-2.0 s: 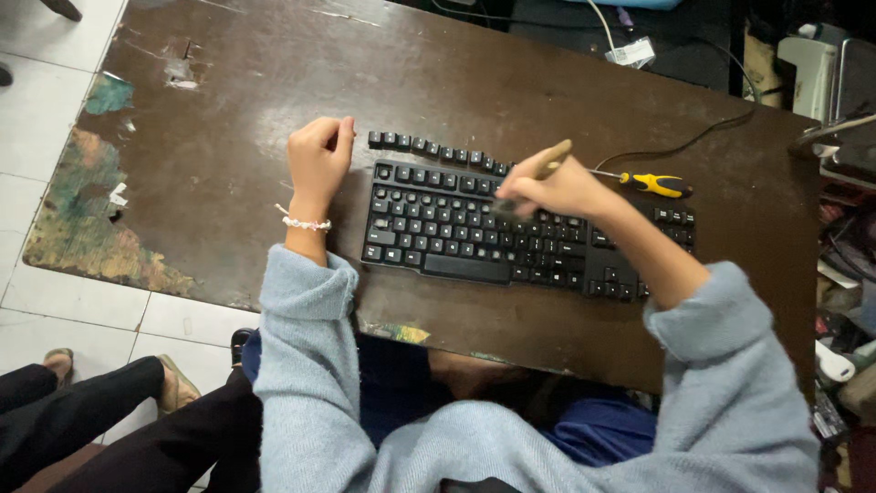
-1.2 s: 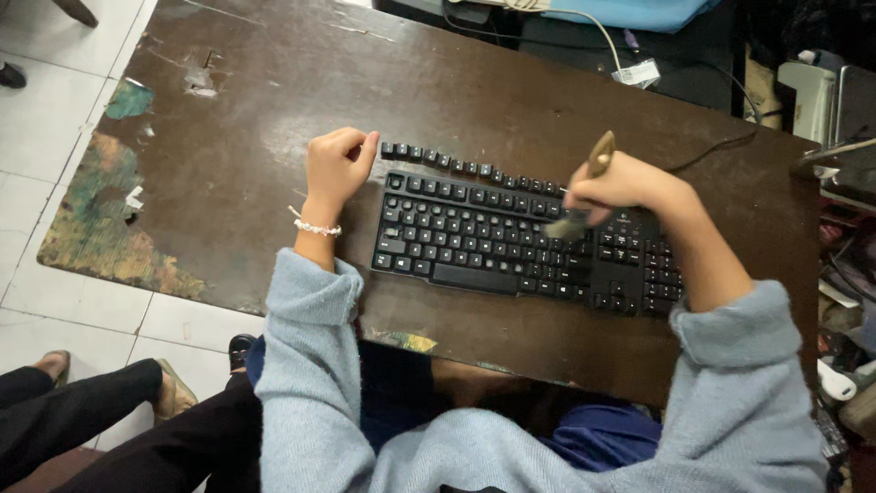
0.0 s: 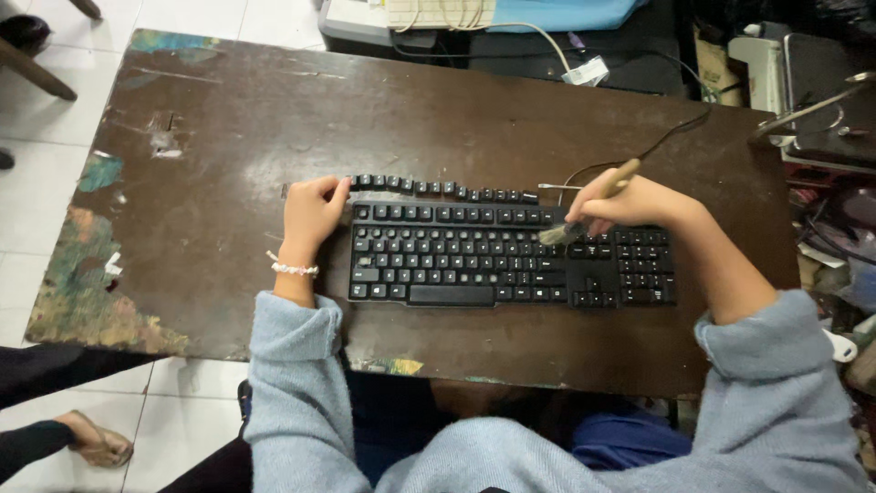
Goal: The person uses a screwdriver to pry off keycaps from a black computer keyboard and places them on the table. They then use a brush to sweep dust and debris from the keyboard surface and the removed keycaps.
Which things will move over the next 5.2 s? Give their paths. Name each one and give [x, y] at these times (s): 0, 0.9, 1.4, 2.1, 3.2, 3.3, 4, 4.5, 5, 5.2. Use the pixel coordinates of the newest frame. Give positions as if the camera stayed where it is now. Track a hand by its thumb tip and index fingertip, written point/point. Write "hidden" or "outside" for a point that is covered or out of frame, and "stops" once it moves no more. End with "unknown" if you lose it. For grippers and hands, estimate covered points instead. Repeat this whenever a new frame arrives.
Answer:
wooden-handled paintbrush: [591, 201] [402, 232] [560, 199] [437, 227] [564, 212] [572, 218] [519, 231] [430, 245] [402, 231] [446, 223]
left hand: [348, 182]/[343, 199] [356, 189]/[353, 193] [367, 208]/[362, 199] [365, 200]/[360, 199] stops
right hand: [582, 211]/[569, 218] [387, 234]/[373, 239] [549, 205]/[534, 216] [422, 234]/[408, 240] [555, 221]/[539, 218] [567, 233]/[548, 231] [508, 240]/[495, 243] [423, 251]/[400, 238] [397, 239]/[376, 231] [437, 230]/[421, 229]

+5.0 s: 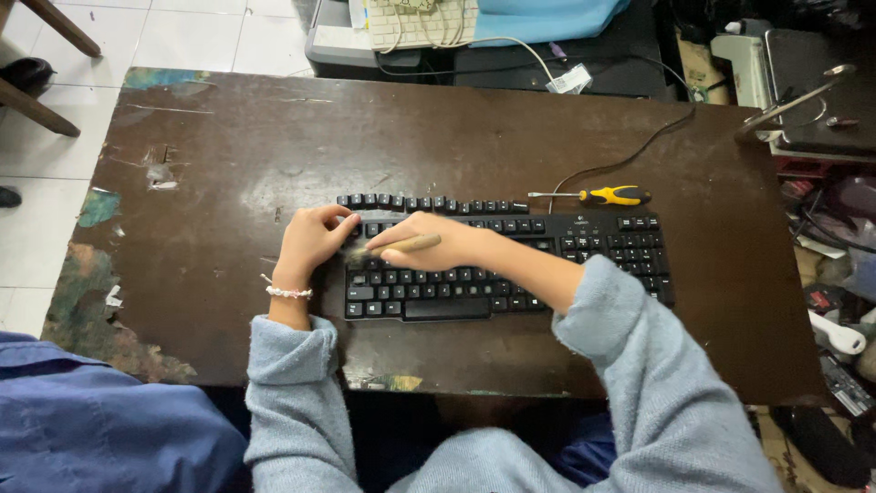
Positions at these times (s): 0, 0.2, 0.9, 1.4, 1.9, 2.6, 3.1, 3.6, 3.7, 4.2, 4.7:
wooden-handled paintbrush: [391, 248] [434, 238] [490, 247] [385, 269] [469, 234] [489, 233] [511, 250] [557, 223] [550, 227] [496, 238] [408, 265]
right hand: [387, 256]/[367, 249] [426, 246]/[411, 245] [477, 252]/[479, 256] [378, 282]/[353, 266] [469, 242]/[452, 245] [476, 247]/[485, 253] [508, 265]/[521, 264] [544, 244]/[570, 238] [539, 251]/[568, 240] [474, 250]/[487, 250] [400, 270]/[415, 269]

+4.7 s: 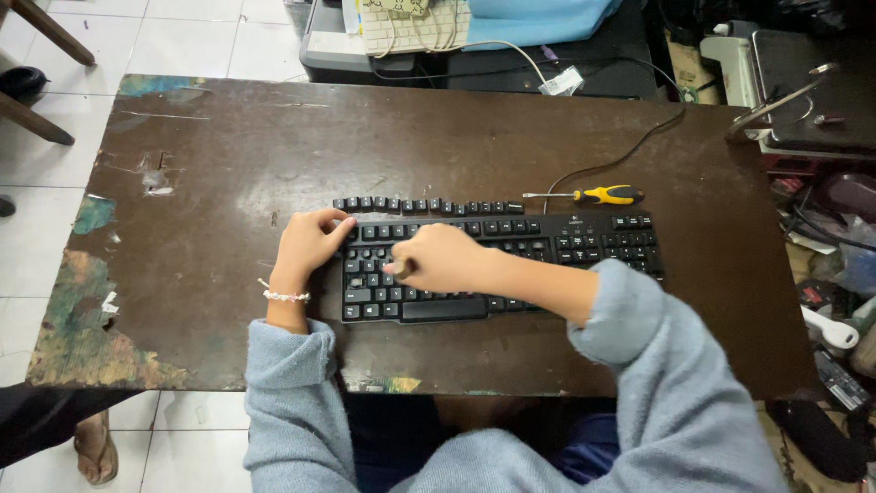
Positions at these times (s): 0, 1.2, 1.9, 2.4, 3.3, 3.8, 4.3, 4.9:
wooden-handled paintbrush: [405, 266] [555, 220] [406, 260] [390, 285] [555, 222] [430, 260] [412, 259] [535, 235]
right hand: [397, 271]/[412, 270] [532, 231]/[558, 231] [390, 270]/[390, 268] [372, 303]/[355, 297] [542, 232]/[557, 224] [427, 271]/[429, 262] [405, 270]/[383, 261] [538, 250]/[529, 254]

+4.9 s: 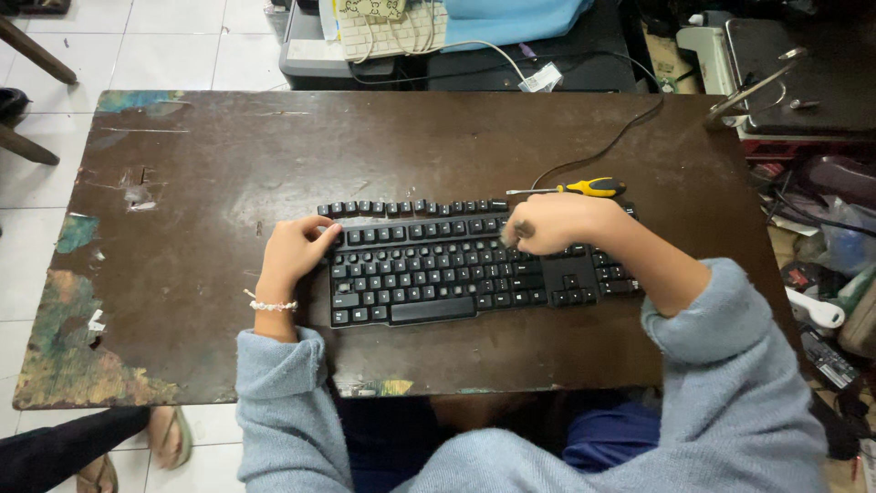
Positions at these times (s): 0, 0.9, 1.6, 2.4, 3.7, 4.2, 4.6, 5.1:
wooden-handled paintbrush: [517, 231] [436, 275] [391, 280] [530, 237] [538, 238] [539, 239] [548, 237] [461, 233]
left hand: [337, 228]/[335, 228] [338, 228]/[336, 228] [339, 230]/[337, 231] [338, 226]/[336, 230] [304, 202]/[302, 220] [307, 203]/[304, 221] [313, 204]/[310, 222] [322, 200]/[318, 220]
right hand: [521, 246]/[513, 251] [443, 289]/[431, 264] [388, 298]/[389, 278] [532, 248]/[531, 248] [542, 244]/[537, 247] [543, 248]/[538, 252] [552, 248]/[555, 255] [453, 247]/[461, 248]

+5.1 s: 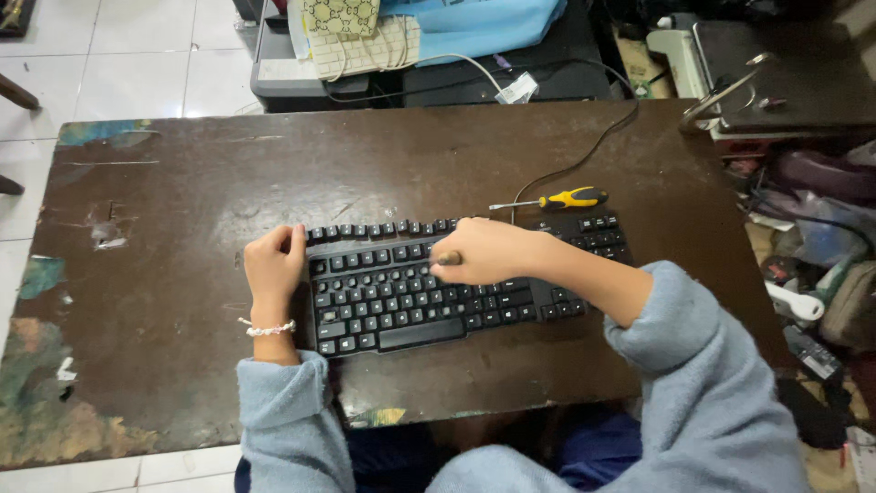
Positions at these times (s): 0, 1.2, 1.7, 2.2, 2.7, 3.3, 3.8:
wooden-handled paintbrush: [445, 257] [355, 274] [516, 228] [566, 224] [576, 230] [547, 260] [539, 277]
wide black backspace keycap: [482, 222] [482, 222] [482, 222] [482, 222] [489, 216] [460, 242] [467, 240]
left hand: [301, 227]/[298, 247] [286, 224]/[288, 243] [288, 227]/[288, 248] [466, 226]/[469, 213] [500, 225]/[498, 213] [474, 258]/[479, 228] [467, 257]/[479, 229]
right hand: [438, 272]/[446, 272] [348, 279]/[331, 289] [510, 238]/[518, 249] [564, 230]/[548, 238] [574, 236]/[556, 244] [538, 269]/[519, 255] [530, 283]/[508, 272]

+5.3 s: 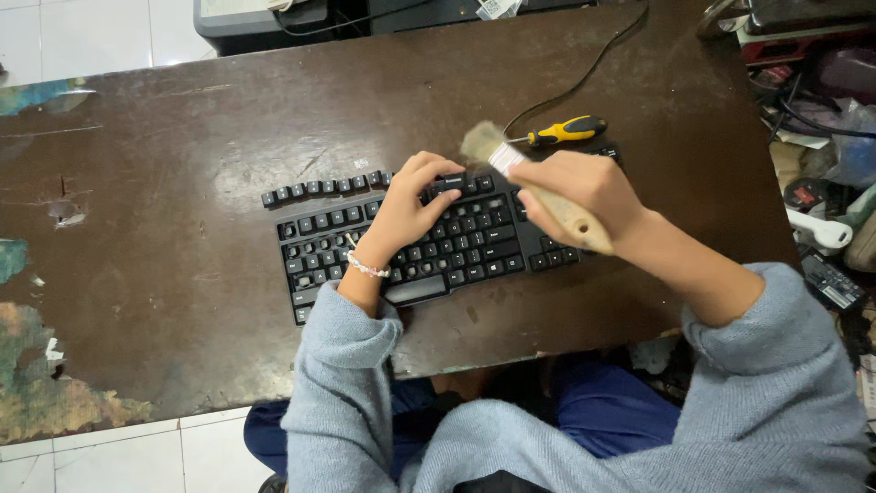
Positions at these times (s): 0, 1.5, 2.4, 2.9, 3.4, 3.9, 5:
wooden-handled paintbrush: [537, 188] [542, 221] [549, 190] [533, 227] [545, 259] [530, 232] [570, 173]
left hand: [459, 193]/[463, 170] [437, 184]/[444, 160] [444, 193]/[451, 173] [435, 176]/[443, 155] [444, 183]/[451, 161] [442, 181]/[447, 158] [447, 191]/[461, 170]
right hand: [529, 193]/[510, 179] [531, 231]/[500, 216] [543, 203]/[512, 177] [522, 230]/[491, 217] [531, 264]/[498, 259] [520, 238]/[492, 226] [554, 186]/[534, 168]

